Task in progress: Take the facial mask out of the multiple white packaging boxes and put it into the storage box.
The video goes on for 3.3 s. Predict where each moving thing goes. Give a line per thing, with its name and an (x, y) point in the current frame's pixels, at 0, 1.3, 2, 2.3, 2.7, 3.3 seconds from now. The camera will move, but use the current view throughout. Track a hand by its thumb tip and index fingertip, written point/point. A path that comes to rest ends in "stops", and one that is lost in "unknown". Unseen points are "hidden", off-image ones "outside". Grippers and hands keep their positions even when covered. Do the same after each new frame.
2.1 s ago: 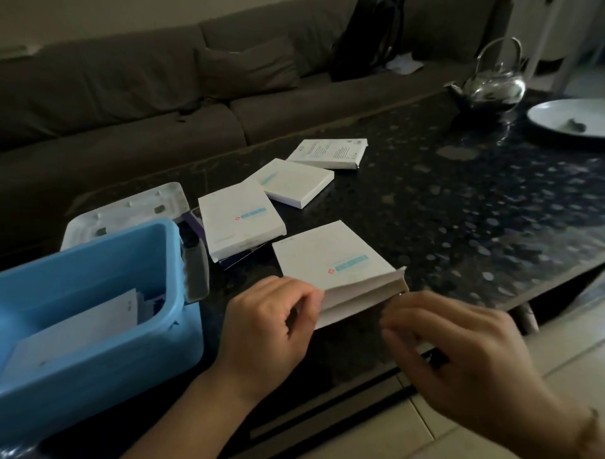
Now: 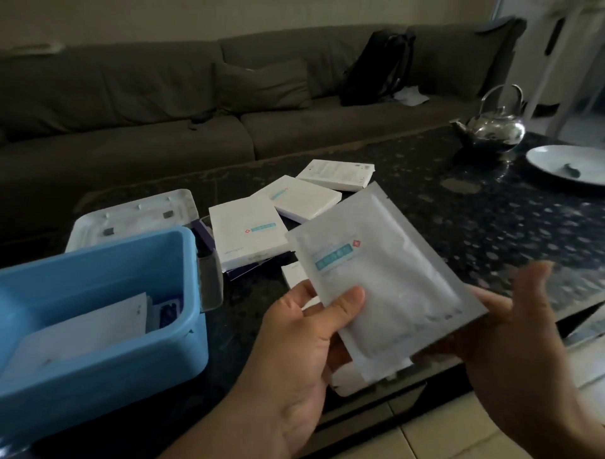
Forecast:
white face mask carton: (301, 280) (301, 280) (301, 280) (301, 280) (301, 280) (356, 312)
white face mask sachet: (383, 279) (68, 306) (63, 343) (65, 346) (80, 336) (80, 336)
left hand: (372, 299)/(365, 269) outside outside outside outside (363, 393)/(354, 350)
right hand: (518, 279)/(402, 296) (79, 281)/(93, 279) (82, 346)/(108, 270) (79, 367)/(118, 310) (53, 286)/(81, 242) (407, 299)/(411, 315)

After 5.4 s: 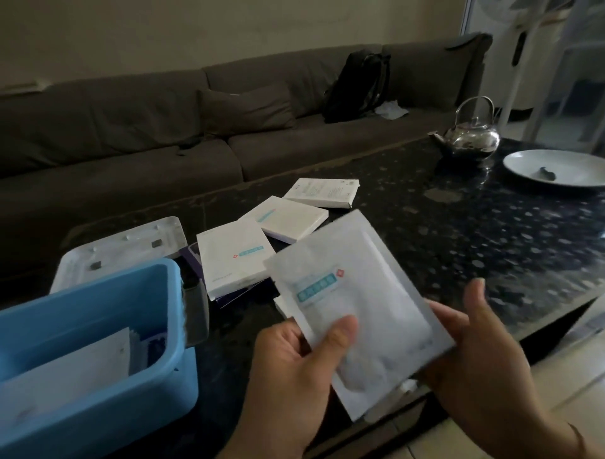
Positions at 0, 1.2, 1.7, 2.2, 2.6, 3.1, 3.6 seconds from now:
white face mask carton: (285, 307) (285, 307) (285, 307) (285, 307) (285, 307) (285, 307) (357, 330)
white face mask sachet: (357, 310) (38, 362) (49, 389) (51, 392) (49, 392) (53, 388) (53, 388)
left hand: (380, 324)/(371, 324) outside outside outside outside (282, 316)/(287, 306) (383, 419)/(378, 391)
right hand: (513, 237)/(381, 302) (62, 314)/(55, 286) (59, 369)/(79, 338) (41, 426)/(103, 354) (54, 420)/(110, 347) (254, 298)/(241, 272) (388, 267)/(384, 264)

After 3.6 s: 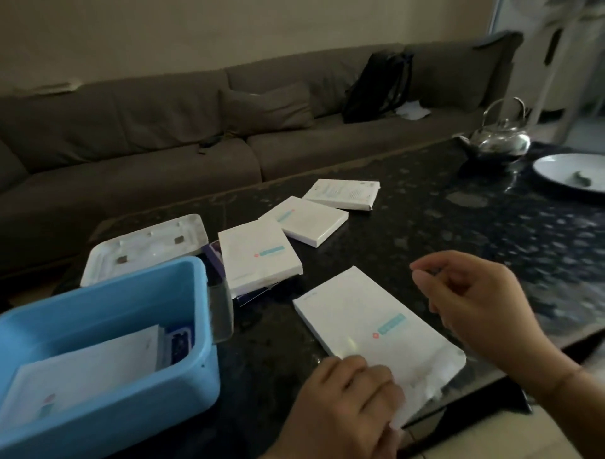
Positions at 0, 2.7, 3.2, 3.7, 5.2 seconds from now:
white face mask carton: (376, 333) (376, 318) stops
white face mask sachet: hidden (390, 304) (367, 308) hidden (82, 373)
left hand: (404, 425)/(399, 397) (402, 351)/(416, 346) (354, 317)/(359, 295) unknown
right hand: (412, 271)/(408, 268) (471, 185)/(375, 243) (394, 340)/(374, 307) unknown

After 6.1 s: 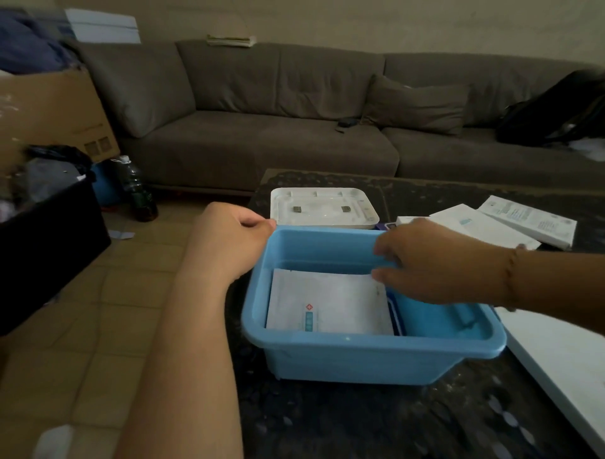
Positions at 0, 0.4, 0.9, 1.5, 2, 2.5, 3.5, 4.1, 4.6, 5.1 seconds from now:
white face mask carton: (562, 364) (562, 364) (562, 364) (562, 364) (550, 373) outside (583, 369) (586, 375) (596, 378) (584, 378)
white face mask sachet: (329, 304) (323, 308) (319, 313) (416, 310) stops
left hand: (276, 217)/(282, 228) (275, 217)/(279, 231) (277, 209)/(281, 223) (469, 156)/(461, 156) outside outside outside outside outside outside
right hand: (362, 273)/(369, 260) (337, 334)/(281, 269) (324, 344)/(277, 286) (584, 201)/(555, 166) outside outside outside outside outside outside

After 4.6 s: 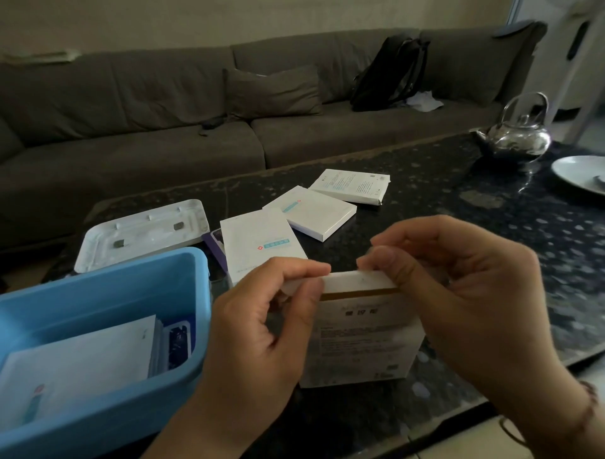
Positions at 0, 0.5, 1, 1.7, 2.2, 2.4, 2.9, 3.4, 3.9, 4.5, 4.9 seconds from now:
white face mask carton: (359, 331) (357, 333) (365, 335) (378, 332) (369, 330) (367, 331) (365, 336) (358, 337) (357, 335) (381, 305) (317, 242)
left hand: (321, 279)/(337, 269) (324, 291)/(328, 278) (350, 304)/(341, 275) (350, 308)/(375, 266) (347, 307)/(360, 256) (342, 306)/(355, 253) (353, 317)/(341, 240) (347, 309)/(347, 256) (365, 304)/(359, 274) (360, 309)/(354, 267) (332, 302)/(342, 276)
right hand: (376, 251)/(374, 243) (367, 261)/(367, 259) (378, 262)/(376, 258) (397, 264)/(380, 234) (447, 278)/(419, 274) (440, 284)/(412, 274) (391, 291)/(374, 260) (359, 320)/(356, 316) (357, 318)/(359, 323) (456, 201)/(410, 236) (368, 259)/(365, 240)

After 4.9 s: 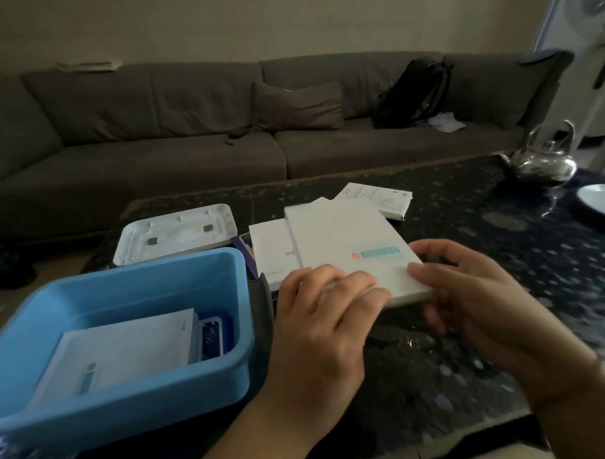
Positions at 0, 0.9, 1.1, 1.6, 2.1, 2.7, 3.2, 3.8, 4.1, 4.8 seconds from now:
white face mask carton: (352, 251) (294, 246) stops
white face mask carton: (338, 221) (334, 218) (342, 221) (433, 332) (439, 370) (476, 379) (411, 402) (401, 404) (391, 407) (390, 407)
left hand: (368, 307)/(380, 283) (361, 333)/(331, 269) (367, 346)/(341, 281) (380, 358)/(373, 306) (406, 387)/(384, 324) (444, 393)/(416, 342) (395, 354)/(412, 354) (400, 371)/(400, 368) (395, 375)/(375, 352) (398, 375)/(379, 356)
right hand: (404, 270)/(398, 253) (344, 256)/(344, 226) (346, 249)/(345, 228) (432, 401)/(438, 375) (510, 364)/(531, 454) (527, 418)/(498, 407) (443, 380)/(439, 337) (420, 327)/(407, 305) (420, 332)/(407, 314) (426, 331)/(413, 310)

